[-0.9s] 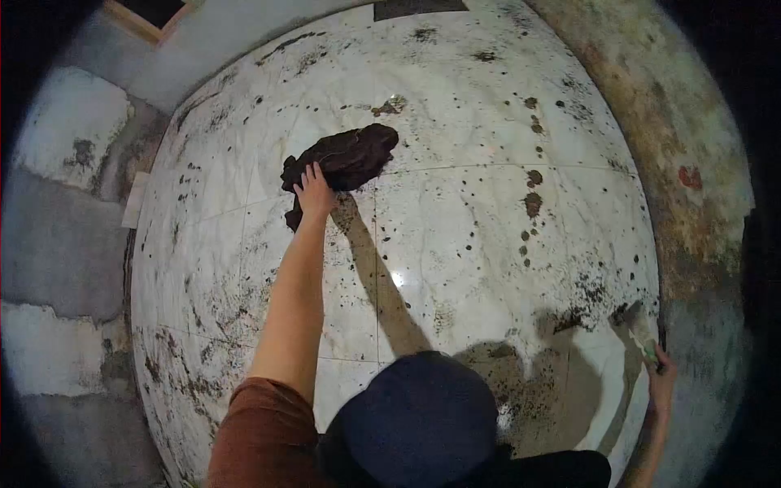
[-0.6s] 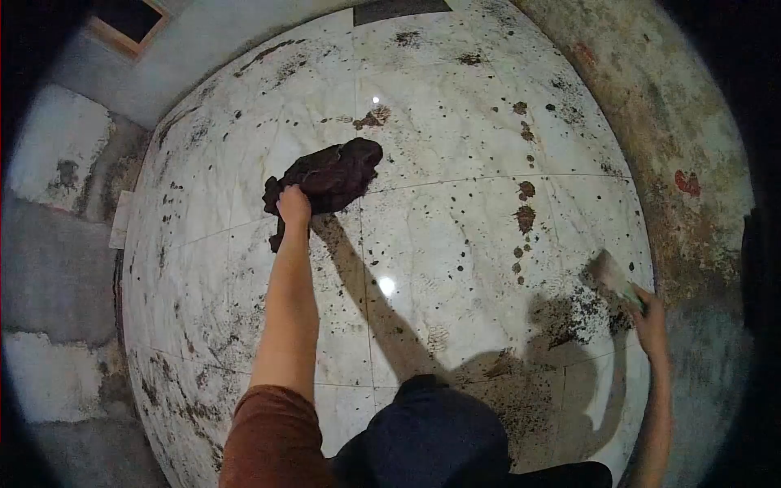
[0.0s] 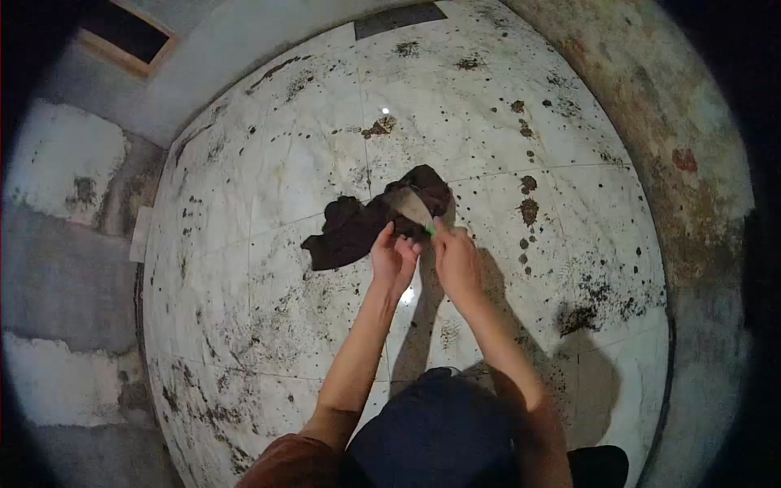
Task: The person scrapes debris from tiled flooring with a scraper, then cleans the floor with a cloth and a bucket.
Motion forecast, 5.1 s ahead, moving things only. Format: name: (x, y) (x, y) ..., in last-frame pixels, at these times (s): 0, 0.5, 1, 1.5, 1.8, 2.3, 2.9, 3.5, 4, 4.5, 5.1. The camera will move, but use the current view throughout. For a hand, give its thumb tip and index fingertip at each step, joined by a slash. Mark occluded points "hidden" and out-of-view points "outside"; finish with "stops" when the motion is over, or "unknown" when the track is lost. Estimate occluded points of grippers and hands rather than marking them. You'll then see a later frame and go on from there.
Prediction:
dark brown cloth: (376, 220) (389, 224) (391, 223) (393, 225) stops
green-handled metal scraper: (417, 212) (470, 246) (456, 245) (467, 240) (493, 231) (487, 253) (479, 266) (477, 266) (470, 263) (463, 259) (471, 261)
left hand: (394, 227)/(407, 219) (400, 244)/(414, 245) (404, 223)/(437, 221) unknown
right hand: (439, 239)/(442, 223) (493, 253)/(496, 250) (477, 256)/(469, 262) (483, 268)/(484, 252) (510, 266)/(508, 242) (499, 271)/(502, 258) (495, 279)/(493, 292) (498, 301)/(493, 279) (491, 293)/(484, 272) (482, 294)/(480, 272) (489, 274)/(481, 281)

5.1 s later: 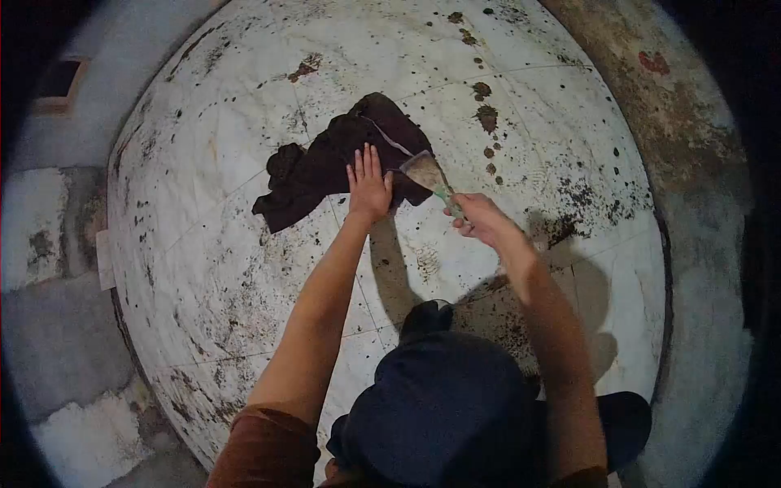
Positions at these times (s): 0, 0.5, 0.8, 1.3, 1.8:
dark brown cloth: (344, 159) (357, 159) (362, 160) (372, 163) (369, 167)
green-handled metal scraper: (433, 181) (651, 337) (622, 330) (616, 330) (613, 325)
left hand: (390, 172)/(373, 147) (385, 172)/(373, 148) (383, 171)/(373, 145) (366, 167)/(359, 147) (399, 177)/(391, 154)
right hand: (456, 191)/(449, 200) (651, 371)/(657, 357) (620, 354)/(626, 344) (617, 356)/(622, 348) (614, 346)/(617, 337)

